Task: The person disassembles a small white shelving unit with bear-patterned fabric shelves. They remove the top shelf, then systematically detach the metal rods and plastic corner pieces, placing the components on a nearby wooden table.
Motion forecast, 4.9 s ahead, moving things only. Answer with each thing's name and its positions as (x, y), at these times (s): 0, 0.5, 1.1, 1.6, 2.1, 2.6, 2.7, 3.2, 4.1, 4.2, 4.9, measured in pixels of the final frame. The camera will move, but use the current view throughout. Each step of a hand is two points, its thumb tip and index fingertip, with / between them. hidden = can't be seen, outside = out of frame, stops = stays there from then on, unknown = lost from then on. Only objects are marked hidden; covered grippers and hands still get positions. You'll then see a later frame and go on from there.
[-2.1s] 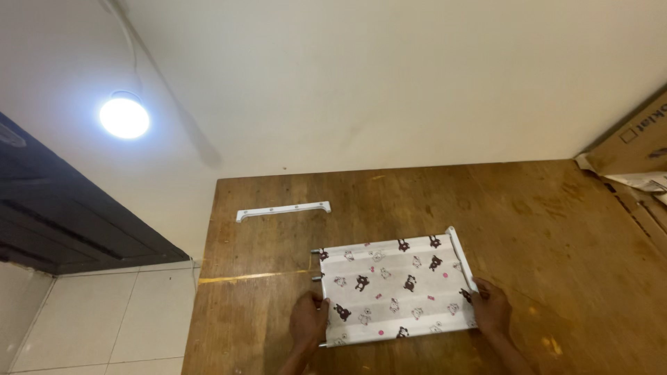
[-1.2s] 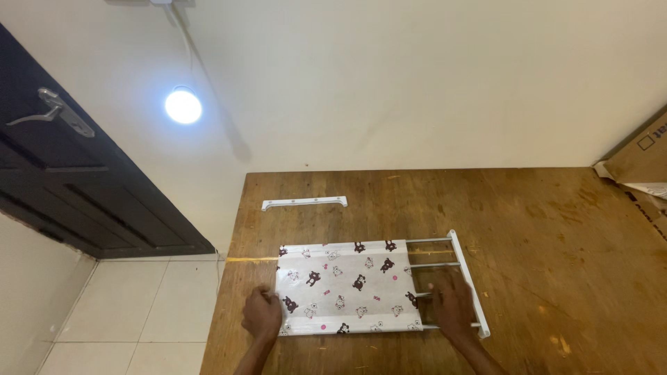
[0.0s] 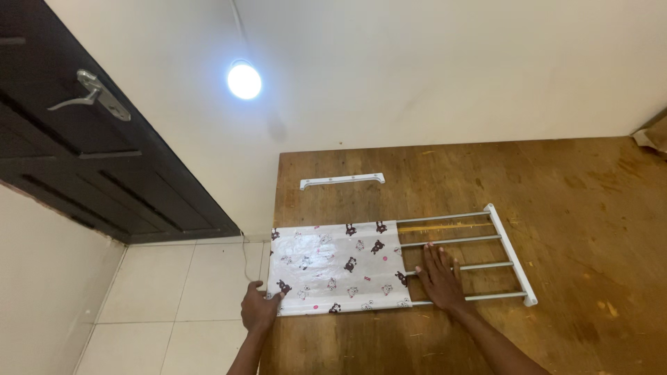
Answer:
bear-patterned fabric shelf cover: (338, 268) (261, 254) (290, 227) (406, 196) (518, 160) (499, 167) (492, 175) stops
white plastic end bracket: (511, 253) (511, 253) (511, 253) (511, 253) (511, 253) (511, 253) (511, 253) (511, 253) (518, 258) (515, 261) (507, 278)
silver metal rod: (432, 218) (432, 218) (432, 218) (432, 218) (432, 218) (432, 218) (432, 218) (432, 218) (391, 247) (388, 247) (386, 237)
left hand: (284, 293)/(260, 283) (190, 261)/(190, 253) (235, 205)/(245, 191) (342, 177)/(343, 168) (456, 141)/(445, 130) (458, 189)/(453, 181) (458, 200)/(451, 187) (460, 208)/(452, 191) (508, 223)/(508, 219) (507, 227)/(508, 223) (485, 234)/(495, 226)
right hand: (418, 267)/(428, 244) (420, 274)/(432, 250) (370, 253)/(368, 258) (504, 212)/(502, 201) (627, 145)/(623, 132) (579, 185)/(584, 181) (569, 196)/(571, 194) (561, 197)/(570, 192) (517, 217)/(509, 212) (516, 223)/(508, 216) (496, 243)/(498, 237)

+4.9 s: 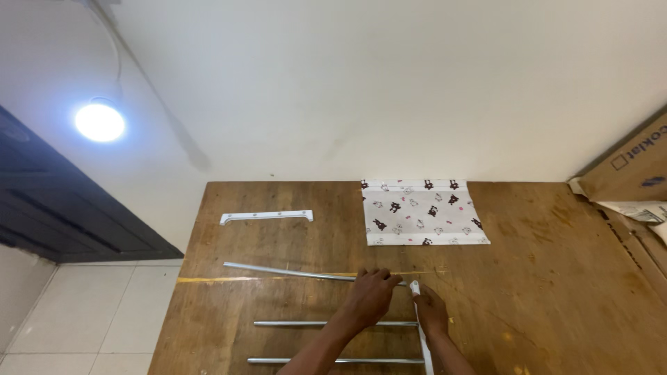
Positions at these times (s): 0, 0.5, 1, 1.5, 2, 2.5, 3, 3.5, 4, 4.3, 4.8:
white plastic end bracket: (423, 333) (402, 302) (402, 302) (408, 308) (414, 313) (419, 318) (420, 342) (408, 283) (396, 273) (403, 277) (395, 283)
silver metal rod: (315, 275) (260, 279) (264, 239) (264, 193) (265, 183) stops
silver metal rod: (325, 323) (325, 323) (325, 323) (325, 323) (325, 323) (325, 323) (325, 323) (316, 270) (294, 263) (294, 275) (273, 298)
left hand: (388, 289)/(399, 280) (309, 276)/(319, 260) (195, 247)/(173, 230) (201, 205)/(188, 188) (209, 199)/(193, 184) (239, 263)/(235, 242) (264, 323)/(265, 307) (297, 284)/(298, 272) (381, 277)/(383, 265) (388, 284)/(389, 278) (388, 294)/(379, 288)
right hand: (414, 292)/(419, 284) (349, 274)/(347, 275) (340, 233)/(346, 233) (329, 191)/(334, 190) (323, 189)/(332, 183) (412, 282)/(416, 267) (414, 344)/(416, 336) (409, 286)/(406, 281) (394, 289)/(391, 279) (397, 290)/(392, 282) (392, 294)/(385, 290)

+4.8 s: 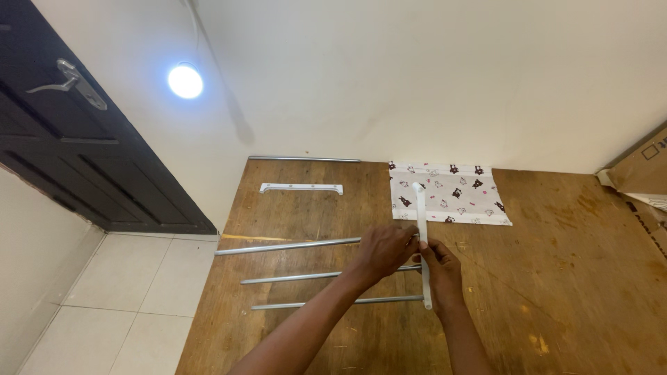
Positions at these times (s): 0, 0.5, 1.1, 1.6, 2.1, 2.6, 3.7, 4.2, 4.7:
white plastic end bracket: (423, 245) (429, 254) (412, 259) (419, 265) (419, 265) (419, 265) (418, 260) (422, 226) (425, 204)
silver metal rod: (316, 244) (308, 238) (323, 238) (336, 213) (311, 185) (303, 167) (300, 179) stops
silver metal rod: (328, 275) (328, 275) (328, 275) (328, 275) (328, 275) hidden (337, 255) (330, 231) (321, 202)
left hand: (419, 241)/(411, 238) (392, 249)/(396, 242) (376, 256)/(395, 223) (297, 205)/(278, 189) (257, 185)/(234, 175) (249, 163)/(238, 158) (319, 272)/(321, 260) (338, 237)/(339, 231) (411, 221)/(415, 218)
right hand: (422, 244)/(415, 242) (427, 247)/(422, 249) (410, 245)/(405, 245) (417, 217)/(410, 218) (383, 185)/(379, 184) (365, 170)/(367, 169) (421, 276)/(421, 274) (424, 246)/(418, 245) (423, 230)/(417, 225)

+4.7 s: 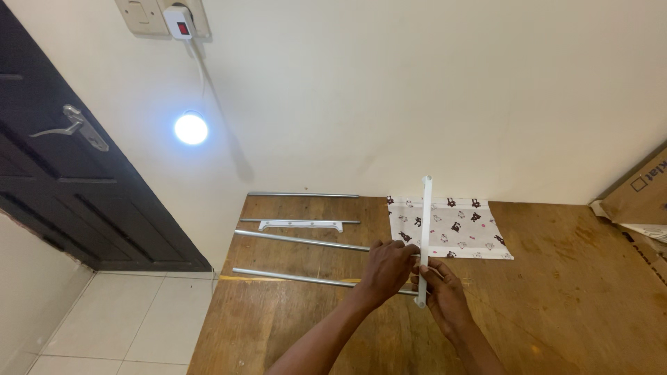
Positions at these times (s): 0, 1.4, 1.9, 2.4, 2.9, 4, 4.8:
white plastic end bracket: (425, 241) (398, 256) stops
silver metal rod: (300, 220) (300, 220) (300, 220) (300, 220) (305, 205) (303, 205) (304, 199)
silver metal rod: (325, 244) (305, 240) (309, 214) (299, 206) (303, 196) stops
left hand: (413, 259)/(416, 256) (352, 249)/(365, 239) (248, 218)/(245, 214) (243, 209)/(240, 204) (253, 200)/(247, 193) (254, 209)/(247, 202) (258, 210)/(253, 198)
right hand: (424, 268)/(418, 263) (382, 249)/(377, 252) (378, 212)/(376, 215) (358, 207)/(361, 209) (364, 206)/(363, 202) (364, 209)/(365, 204) (366, 201)/(366, 197)

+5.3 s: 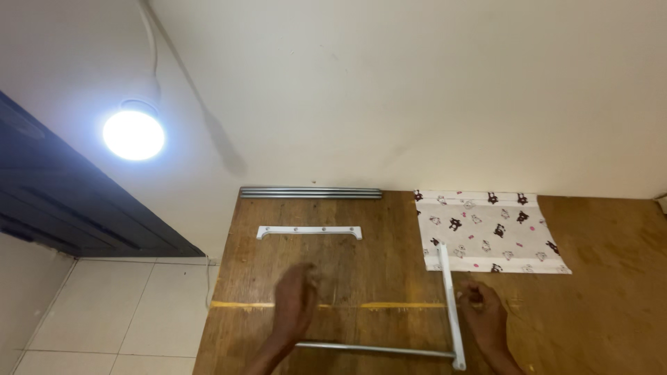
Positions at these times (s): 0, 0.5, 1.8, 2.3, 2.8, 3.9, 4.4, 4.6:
white plastic end bracket: (451, 305) (458, 318) (528, 289) (444, 319) (443, 327) stops
silver metal rod: (373, 350) (362, 361) outside outside (343, 370) outside (366, 342) (367, 300)
left hand: (311, 283)/(315, 269) (408, 368)/(418, 363) outside outside outside outside/(202, 361) (208, 338)/(209, 326) (220, 320)/(223, 308)
right hand: (462, 295)/(466, 285) (462, 343)/(455, 341) (551, 361)/(543, 337) (452, 362)/(456, 354) (502, 367)/(468, 373) (567, 368)/(547, 351) (520, 327)/(522, 326) (501, 283)/(500, 273)

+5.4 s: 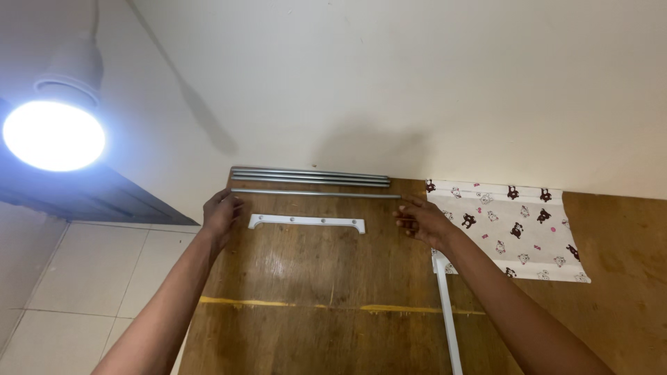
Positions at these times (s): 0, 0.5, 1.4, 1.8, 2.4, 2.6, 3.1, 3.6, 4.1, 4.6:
white plastic end bracket: (447, 312) (447, 312) (439, 321) (377, 303) (305, 257) (303, 248) stops
left hand: (235, 196)/(234, 188) (242, 189)/(245, 186) (279, 240)/(276, 219) (336, 307)/(340, 286) (253, 262)/(241, 248) (246, 252)/(234, 239) (254, 261)/(237, 237) (288, 282)/(278, 253) outside outside
right hand: (402, 209)/(404, 196) (390, 198)/(393, 189) (435, 317)/(442, 318) (388, 318)/(385, 313) (365, 263)/(366, 257) (359, 254)/(363, 250) (364, 259)/(362, 254) (423, 269)/(430, 251) outside/(472, 339) outside

